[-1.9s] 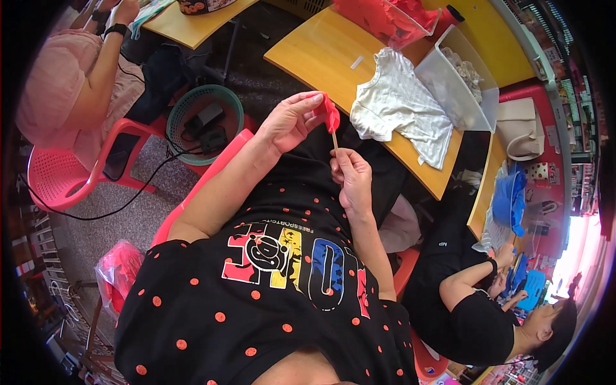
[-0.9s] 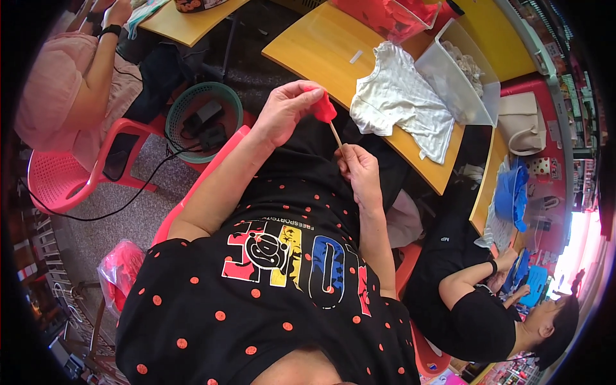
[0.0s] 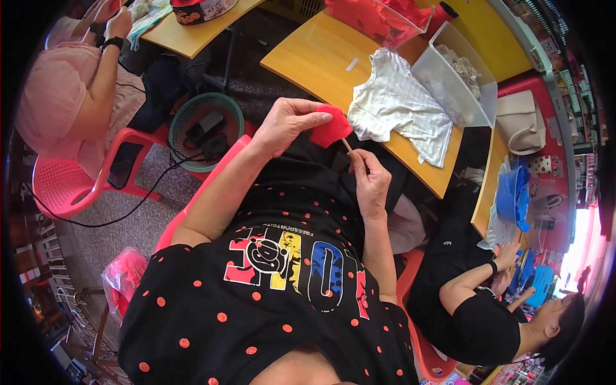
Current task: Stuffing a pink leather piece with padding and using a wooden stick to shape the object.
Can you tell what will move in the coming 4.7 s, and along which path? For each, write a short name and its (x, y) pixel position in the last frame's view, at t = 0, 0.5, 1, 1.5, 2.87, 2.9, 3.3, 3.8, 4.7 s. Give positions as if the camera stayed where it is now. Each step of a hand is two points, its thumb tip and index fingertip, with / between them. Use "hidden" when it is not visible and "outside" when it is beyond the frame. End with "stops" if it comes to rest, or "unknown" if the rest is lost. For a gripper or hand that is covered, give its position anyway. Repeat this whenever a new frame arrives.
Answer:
pink leather piece: (332, 127) (327, 122) (326, 123) (326, 121) (320, 125) (320, 125) (315, 117) (329, 138) (339, 140)
wooden stick: (346, 143) (349, 139) (342, 140) (341, 139) (333, 142) (333, 142) (354, 131) (356, 123) (374, 120)
left hand: (328, 114)/(333, 112) (326, 113)/(331, 106) (318, 102)/(325, 106) (318, 104)/(326, 107) (313, 97)/(324, 100) (312, 96)/(324, 99) (300, 88)/(311, 91) (326, 112)/(335, 114) (336, 109)/(341, 112)
right hand: (354, 154)/(352, 154) (356, 152)/(349, 153) (348, 153)/(339, 156) (346, 152)/(336, 157) (339, 153)/(330, 161) (340, 153)/(331, 160) (361, 150)/(349, 154) (340, 146)/(351, 138) (354, 143)/(355, 144)

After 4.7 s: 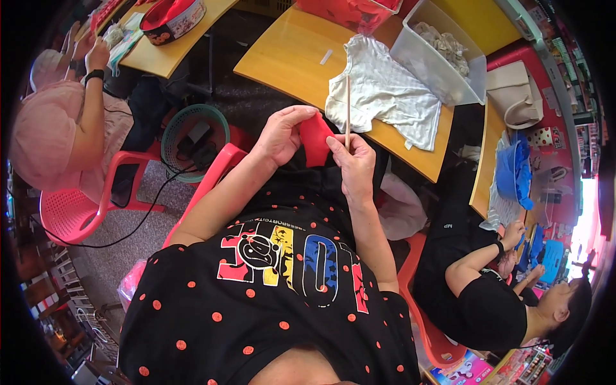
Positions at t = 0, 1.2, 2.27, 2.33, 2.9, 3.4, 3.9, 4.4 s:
pink leather piece: (316, 138) (333, 73) (334, 74) (333, 74) (334, 75) (335, 75) (325, 81) (329, 103)
wooden stick: (347, 114) (398, 97) stops
small clear bag of beige padding: hidden hidden hidden hidden hidden (448, 49) (379, 114) (377, 127)
left hand: (309, 107)/(316, 109) (331, 63)/(341, 70) stops
right hand: (331, 139)/(333, 139) (451, 38)/(452, 36) (428, 54)/(430, 53) (432, 52)/(433, 53) (434, 58)/(442, 68) (449, 43)/(448, 44) (387, 102)/(377, 100) (380, 111)/(381, 108)

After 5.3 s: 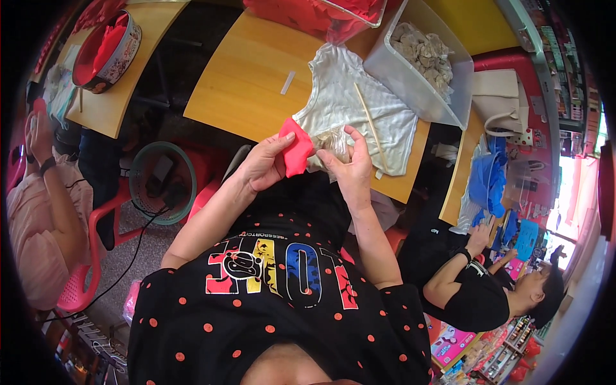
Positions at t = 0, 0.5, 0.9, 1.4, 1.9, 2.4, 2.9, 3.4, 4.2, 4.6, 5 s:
pink leather piece: (296, 148) (298, 148) (296, 147) (298, 155) (306, 152) (303, 140) (305, 139) (304, 149) (322, 138) (326, 161) (325, 158)
small clear bag of beige padding: (334, 149) (337, 151) (330, 148) (334, 161) (336, 159) (331, 157) (327, 154) (331, 155) (342, 160) stops
left hand: (290, 130)/(306, 136) (293, 133)/(307, 138) (294, 133)/(304, 135) (301, 139)/(307, 141) (310, 160)/(303, 136) (310, 159)/(304, 151) (306, 159)/(302, 157) (301, 149)/(300, 150) (321, 148)/(320, 142) (326, 150)/(327, 148) (329, 147)/(327, 147)
right hand: (322, 150)/(341, 129) (328, 148)/(332, 138) (320, 149)/(332, 141) (317, 158)/(324, 148) (319, 155)/(329, 146) (318, 153)/(324, 144) (313, 153)/(320, 142) (316, 151)/(323, 145) (334, 155)/(337, 145) stops

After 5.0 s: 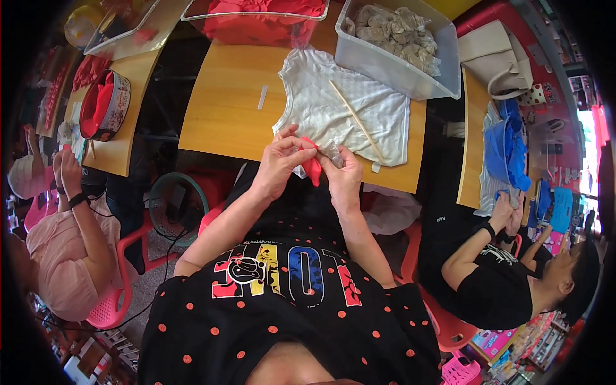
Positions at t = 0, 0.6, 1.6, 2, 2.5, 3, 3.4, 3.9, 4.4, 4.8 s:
pink leather piece: (311, 162) (304, 160) (299, 164) (299, 166) (294, 164) (295, 164) (297, 161) (297, 178) (295, 180) (295, 175)
small clear bag of beige padding: (331, 158) (325, 162) (317, 173) (316, 170) (311, 172) (309, 172) (312, 179) (320, 203) stops
left hand: (311, 150)/(310, 151) (300, 140)/(308, 138) (303, 150)/(309, 148) (302, 148)/(315, 146) (299, 147)/(311, 147) (295, 144)/(308, 149) (299, 146)/(310, 147) (305, 173)/(311, 176) (302, 173)/(310, 182) (297, 162)/(307, 170)
right hand: (318, 153)/(322, 149) (317, 157)/(315, 154) (314, 163)/(308, 162) (314, 162)/(315, 158) (310, 170)/(305, 161) (308, 171)/(304, 160) (312, 167)/(309, 157) (315, 186)/(310, 176) (311, 191)/(310, 179) (309, 188)/(309, 182)

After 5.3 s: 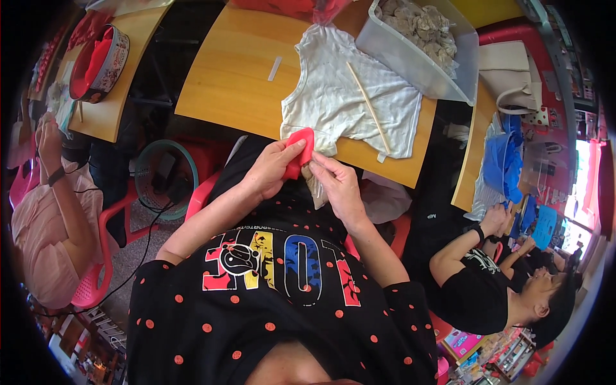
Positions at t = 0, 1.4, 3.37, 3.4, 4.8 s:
pink leather piece: (299, 152) (297, 158) (300, 171) (298, 171) (293, 158)
left hand: (302, 141)/(311, 145) (305, 158)/(305, 162) (298, 165)/(294, 162) (296, 165)/(293, 163) (286, 133)/(298, 140)
right hand: (313, 165)/(309, 153) (315, 170)/(313, 163) (310, 175)/(309, 165) (310, 177)/(308, 166) (312, 183)/(311, 161)

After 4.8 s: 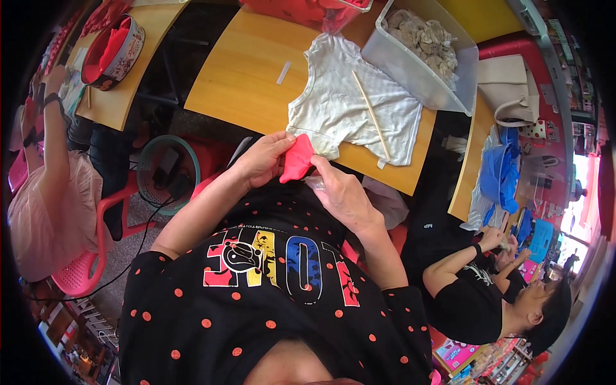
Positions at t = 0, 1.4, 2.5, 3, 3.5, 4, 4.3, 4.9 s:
pink leather piece: (297, 159) (300, 152) (310, 149) (321, 148) (321, 148) (323, 152) (318, 162) (314, 172)
small clear bag of beige padding: (317, 183) (322, 180) (327, 173) (328, 175) (328, 171) (328, 180) (323, 193) (322, 194)
left hand: (291, 135)/(302, 143) (294, 135)/(305, 138) (308, 151)/(302, 134) (314, 159)/(311, 154) (317, 154)/(315, 154) (318, 167)/(321, 162) (317, 171)/(315, 172) (314, 173)/(313, 177)
right hand: (314, 184)/(314, 162) (320, 164)/(323, 155) (320, 161)/(325, 155) (323, 159)/(330, 155) (323, 163)/(330, 159) (326, 160)/(330, 154) (324, 168)/(321, 163) (317, 182)/(315, 180)

